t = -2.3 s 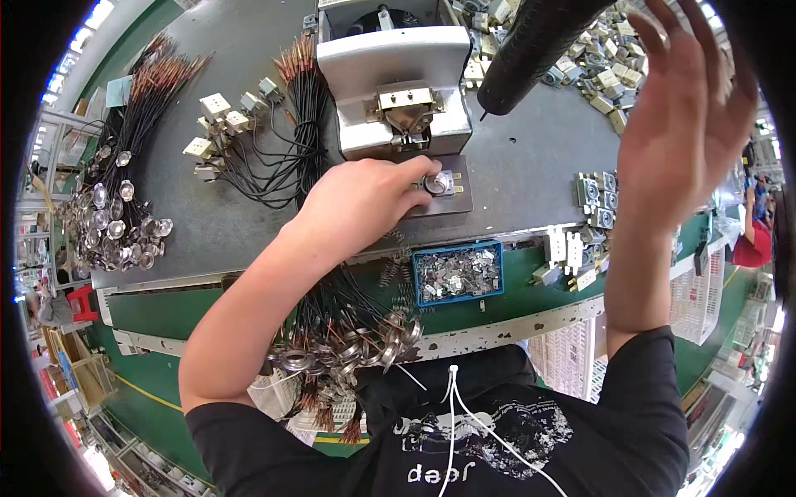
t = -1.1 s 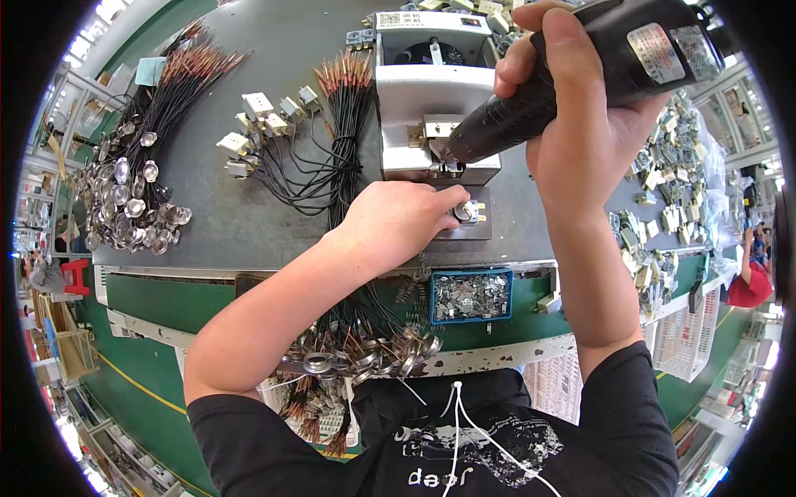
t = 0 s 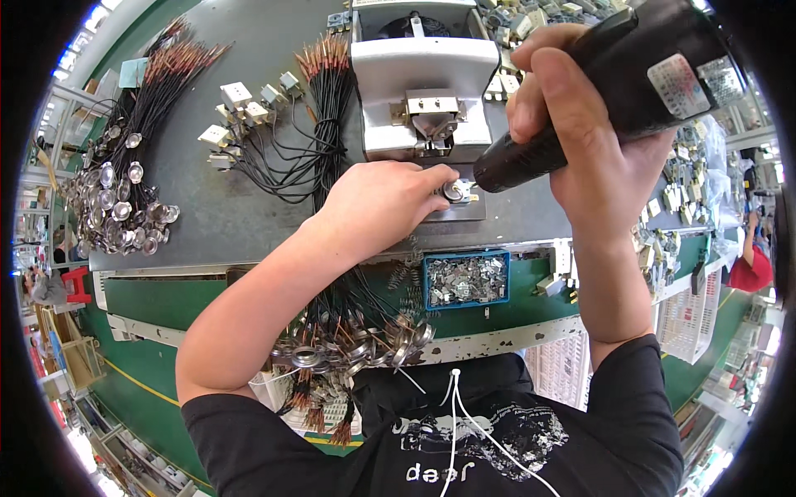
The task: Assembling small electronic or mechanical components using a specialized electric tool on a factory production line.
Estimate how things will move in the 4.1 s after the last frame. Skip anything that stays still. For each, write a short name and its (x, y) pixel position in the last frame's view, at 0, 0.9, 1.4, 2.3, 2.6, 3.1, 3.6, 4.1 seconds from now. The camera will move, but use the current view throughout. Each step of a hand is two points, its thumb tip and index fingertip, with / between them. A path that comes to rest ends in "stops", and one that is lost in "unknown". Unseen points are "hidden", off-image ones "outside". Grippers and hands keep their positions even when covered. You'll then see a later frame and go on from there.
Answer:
black electric screwdriver: (609, 93) (586, 99) (568, 106) (592, 62) (576, 47) (511, 13) (611, 80) (575, 83)
left hand: (443, 205)/(445, 179) (439, 206)/(443, 181) (438, 206)/(445, 179) (456, 286)/(464, 272) (456, 287)/(466, 279) (443, 268)/(457, 257) (435, 211)/(429, 201) (420, 209)/(425, 202)
right hand: (543, 59)/(525, 46) (488, 95)/(492, 91) (492, 79)/(503, 60) outside outside outside (503, 64)/(523, 15) (482, 69)/(504, 49)

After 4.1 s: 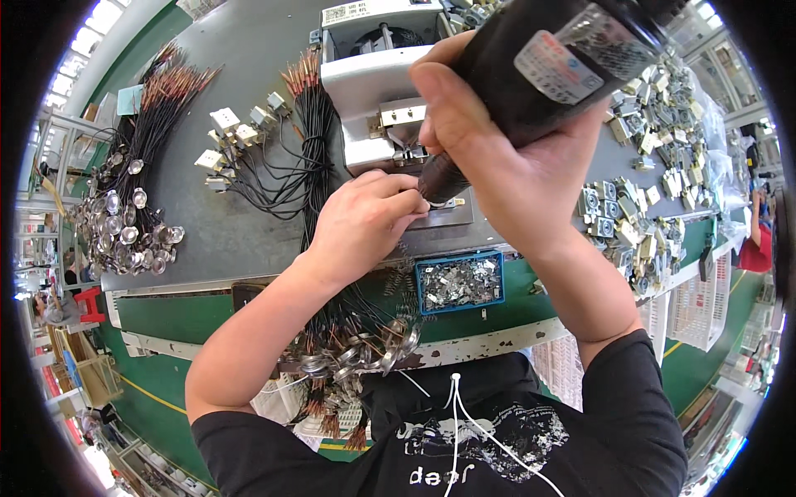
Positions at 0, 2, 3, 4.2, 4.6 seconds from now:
black electric screwdriver: (537, 77) (526, 49) stops
thermostat switch body: (445, 203) (195, 91) (212, 129) stops
thermostat switch body: hidden (519, 86) (463, 214) (432, 202) (437, 199)
left hand: (410, 216)/(414, 209) (237, 127)/(229, 97) (393, 258)/(393, 243) (381, 206)/(389, 189) (375, 194)/(383, 185)
right hand: (436, 78)/(458, 53) (530, 105)/(520, 92) (468, 239)/(463, 196) (434, 217)/(428, 197) (406, 202)/(394, 179)

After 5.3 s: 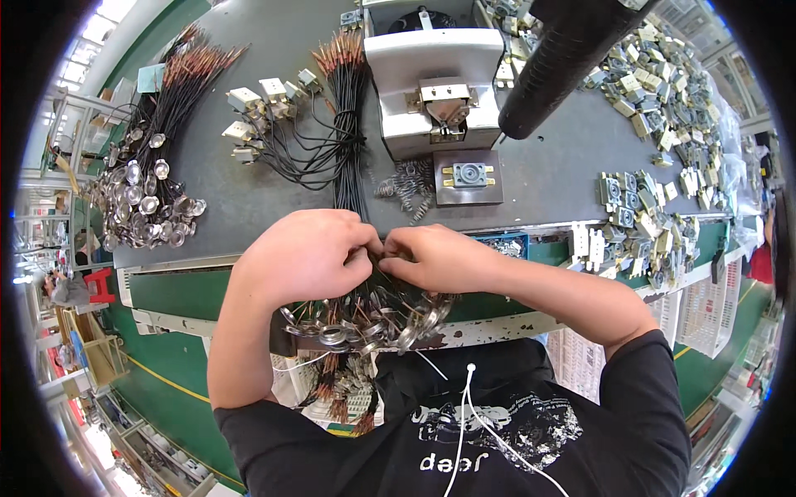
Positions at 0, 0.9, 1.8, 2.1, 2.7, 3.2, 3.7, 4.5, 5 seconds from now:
black electric screwdriver: (566, 52) (566, 52) (566, 52) (566, 52) (566, 52) (566, 52) (566, 52) (614, 59) (578, 20)
black capillary lead with metal disc: hidden (508, 232) (532, 212) (529, 159) (495, 195) (484, 201) (474, 225) (469, 177) (471, 179)
small coil spring: (373, 252) (450, 157) hidden hidden hidden hidden hidden hidden hidden
left hand: (358, 256)/(369, 250) (447, 173)/(448, 162) (443, 222)/(455, 204) (453, 212)/(456, 198) (450, 218)/(442, 205) (452, 222)/(436, 209) (455, 236)/(469, 206) (459, 190)/(469, 161) (457, 190)/(469, 165)
right hand: (388, 266)/(399, 259) (508, 236)/(491, 218) (513, 232)/(508, 202) (517, 178)/(513, 150) (491, 218)/(480, 175) (484, 220)/(475, 183) (533, 181)/(527, 155) outside outside

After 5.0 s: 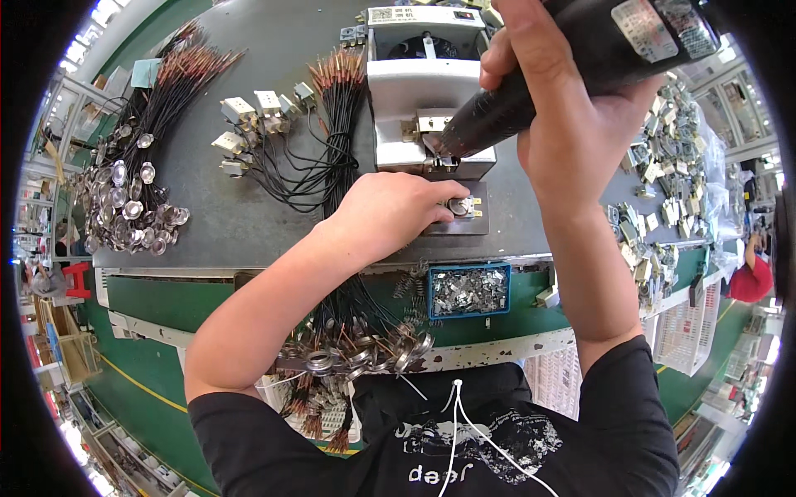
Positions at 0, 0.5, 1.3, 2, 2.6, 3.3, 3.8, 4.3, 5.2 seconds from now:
black electric screwdriver: (582, 60) (531, 43) (512, 39) (585, 78) (590, 111) (567, 123) (645, 143) (588, 75) (508, 33)
left hand: (445, 218)/(458, 194) (444, 218)/(458, 194) (438, 217)/(461, 192) (444, 217)/(457, 191) (447, 217)/(450, 194) (445, 218)/(451, 194) (448, 296)/(449, 293) (457, 300)/(464, 289) (467, 296)/(474, 290)
right hand: (497, 6)/(527, 1) (458, 21)/outside (432, 10)/outside (492, 55)/outside (507, 103)/(515, 94) (465, 156)/(493, 112) (634, 58)/(613, 25) (490, 32)/(518, 20) (428, 14)/outside

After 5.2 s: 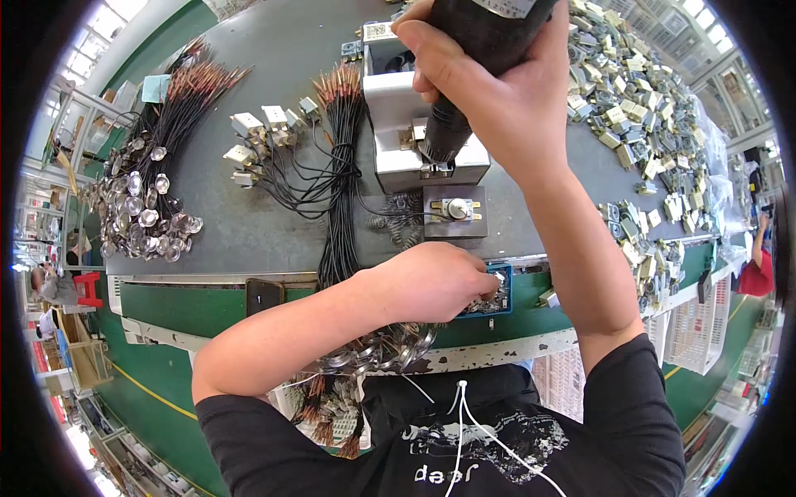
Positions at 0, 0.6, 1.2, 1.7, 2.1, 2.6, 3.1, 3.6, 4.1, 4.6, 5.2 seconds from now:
black electric screwdriver: (479, 43) (476, 36) (575, 86) (553, 98) (506, 99) (468, 89) (479, 97) (605, 80) (562, 62) stops
thermostat switch body: (455, 210) (455, 210) (455, 210) (455, 210) (455, 210) (455, 210) (455, 217) (454, 225) (233, 116) (232, 149) (232, 149)
thermostat switch body: hidden hidden hidden hidden hidden hidden hidden hidden hidden (610, 153) (581, 183)
black capillary lead with metal disc: (459, 209) (459, 209) (459, 209) (459, 209) (459, 209) (459, 209) (457, 217) (455, 225) (240, 130) hidden hidden
left hand: (468, 297)/(474, 291) (459, 282)/(468, 275) (425, 217)/(428, 212) (432, 225)/(429, 219) (432, 229)/(429, 223) (435, 222)/(422, 206) (443, 218)/(431, 200) (440, 243)/(459, 220) (234, 136)/(233, 108) (311, 239)/(304, 228) (351, 215)/(359, 191)
right hand: (402, 34)/outside (397, 41)/outside (464, 93)/(480, 60) (467, 98)/(486, 76) (432, 98)/(475, 47) (395, 142)/(458, 38) (395, 154)/(410, 121) (552, 69)/(598, 31) (610, 136)/(612, 118) (605, 162)/(607, 139) (581, 201)/(578, 170)

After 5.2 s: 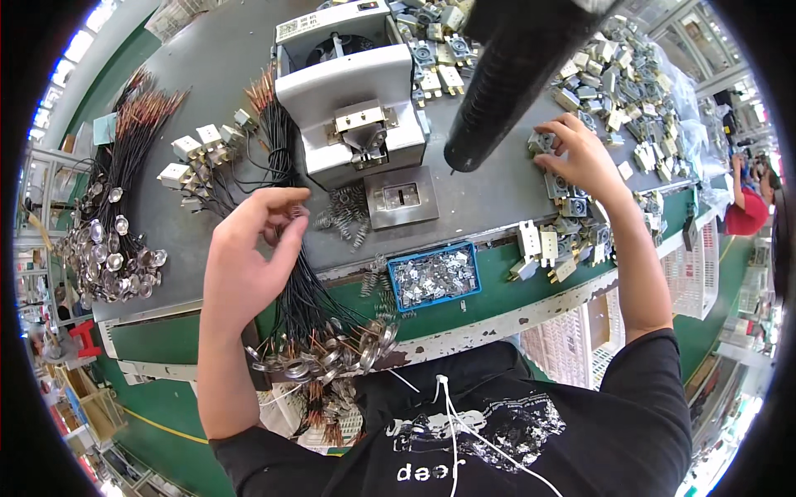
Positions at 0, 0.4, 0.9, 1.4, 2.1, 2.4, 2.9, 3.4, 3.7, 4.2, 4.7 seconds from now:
thermostat switch body: (542, 145) (461, 209) (398, 194) (405, 195) stops
black capillary lead with metal disc: hidden hidden hidden hidden hidden hidden (359, 332) (353, 323) (408, 321) (462, 289) (460, 269)
bundle of black capillary leads: (298, 273) (298, 273) (298, 273) (298, 273) (293, 281) (294, 285) (292, 284) (278, 252) (271, 247) (312, 289) (312, 289)
small coil spring: (296, 212) (282, 204) (282, 218) hidden hidden hidden hidden hidden hidden (305, 240) hidden
left hand: (295, 221)/(298, 195) (283, 213)/(289, 190) (283, 231)/(290, 203) (283, 296)/(307, 288) (285, 300)/(303, 293) (280, 289)/(290, 283) (279, 286)/(286, 278) (289, 286)/(293, 283) (290, 283)/(287, 284) (307, 260)/(312, 237) (394, 199)/(396, 188)
right hand: (544, 164)/(537, 132) (475, 244)/(453, 191) (408, 209)/(401, 189) (375, 277)/(362, 261) (361, 294)/(351, 279) (311, 269)/(313, 266) (322, 247)/(332, 249) (342, 277)/(324, 237) (346, 279)/(329, 262) (408, 260)/(381, 243) (423, 260)/(401, 239)

